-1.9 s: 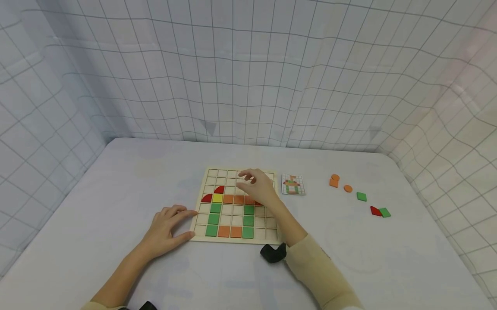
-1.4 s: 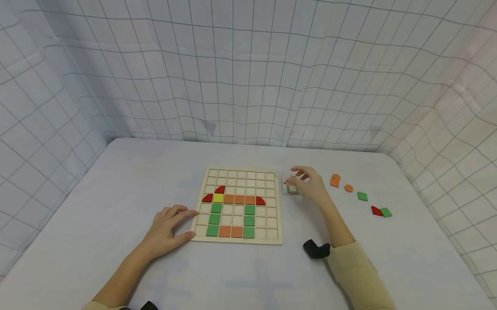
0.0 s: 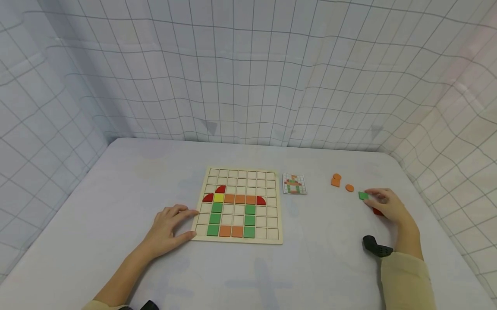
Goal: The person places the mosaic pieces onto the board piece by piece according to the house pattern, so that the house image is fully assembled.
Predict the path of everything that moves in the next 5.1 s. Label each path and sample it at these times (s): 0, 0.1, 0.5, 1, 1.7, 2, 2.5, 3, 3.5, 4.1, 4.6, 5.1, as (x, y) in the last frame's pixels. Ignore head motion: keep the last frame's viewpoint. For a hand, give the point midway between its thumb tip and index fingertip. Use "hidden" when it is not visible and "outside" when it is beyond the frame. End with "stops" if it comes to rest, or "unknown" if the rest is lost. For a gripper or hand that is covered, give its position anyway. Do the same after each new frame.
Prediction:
green square tile: (363, 195) (363, 196) (363, 195) (350, 180) (296, 174) (270, 175) (244, 180) (233, 186) (231, 189) stops
right hand: (357, 196) (357, 196) (358, 196) (345, 183) (290, 176) (264, 177) (237, 182) (226, 187) (224, 189) (223, 189) (245, 176) (299, 176)

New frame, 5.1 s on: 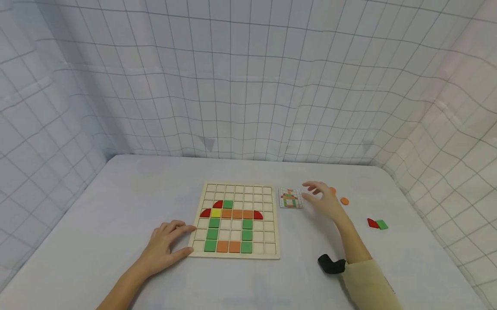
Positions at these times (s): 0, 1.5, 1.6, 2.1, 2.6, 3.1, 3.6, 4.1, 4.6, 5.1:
green square tile: (382, 225) (382, 225) (382, 225) (380, 224) (374, 210) (327, 198) (287, 190) (254, 195) (241, 202) (238, 204)
right hand: (295, 190) (377, 223) (376, 224) (375, 225) (368, 211) (321, 199) (281, 193) (248, 197) (233, 202) (231, 205)

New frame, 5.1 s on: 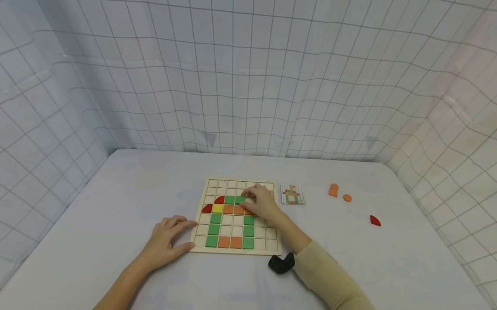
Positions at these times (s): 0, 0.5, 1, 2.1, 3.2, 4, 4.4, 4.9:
red quarter-circle tile: (375, 220) (375, 220) (375, 220) (375, 220) (375, 219) (350, 196) (317, 187) (279, 186)
right hand: (233, 200) (233, 200) (266, 187) (359, 206) (364, 219) (339, 196) (307, 187) (268, 187)

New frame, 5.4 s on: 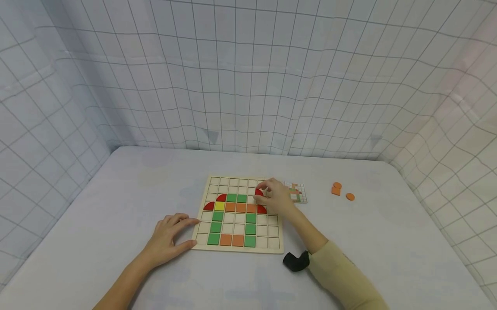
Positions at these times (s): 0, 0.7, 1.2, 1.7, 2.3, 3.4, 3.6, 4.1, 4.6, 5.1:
red quarter-circle tile: (259, 192) (251, 198) stops
orange square tile: (336, 191) (336, 191) (336, 191) (336, 191) hidden (335, 191) (335, 190) (336, 190) (317, 181) (283, 181)
right hand: (247, 193) (240, 199) (240, 199) (250, 188) (302, 177) (331, 191) (331, 191) (331, 190) (312, 182) (278, 182)

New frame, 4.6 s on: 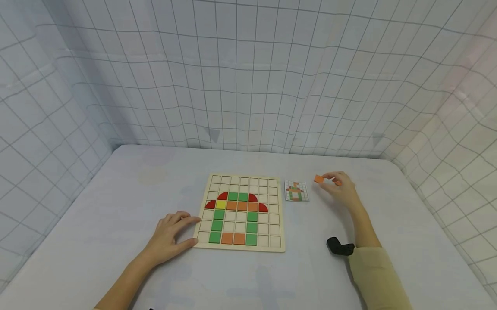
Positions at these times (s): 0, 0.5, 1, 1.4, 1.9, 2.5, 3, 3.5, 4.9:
orange square tile: (318, 179) (284, 179) (261, 180) (254, 181) (245, 186) stops
right hand: (314, 181) (279, 181) (255, 182) (247, 182) (238, 187) (238, 189) (238, 189) (255, 173) (332, 180)

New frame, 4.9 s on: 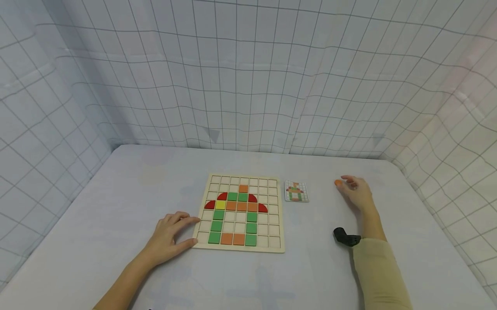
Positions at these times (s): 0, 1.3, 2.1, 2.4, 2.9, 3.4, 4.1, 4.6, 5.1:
orange round tile: (338, 183) (330, 172) (278, 161) (260, 168) (245, 177) stops
right hand: (332, 180) (322, 172) (270, 163) (252, 168) (237, 178) (235, 180) (235, 179) (263, 166) (307, 173)

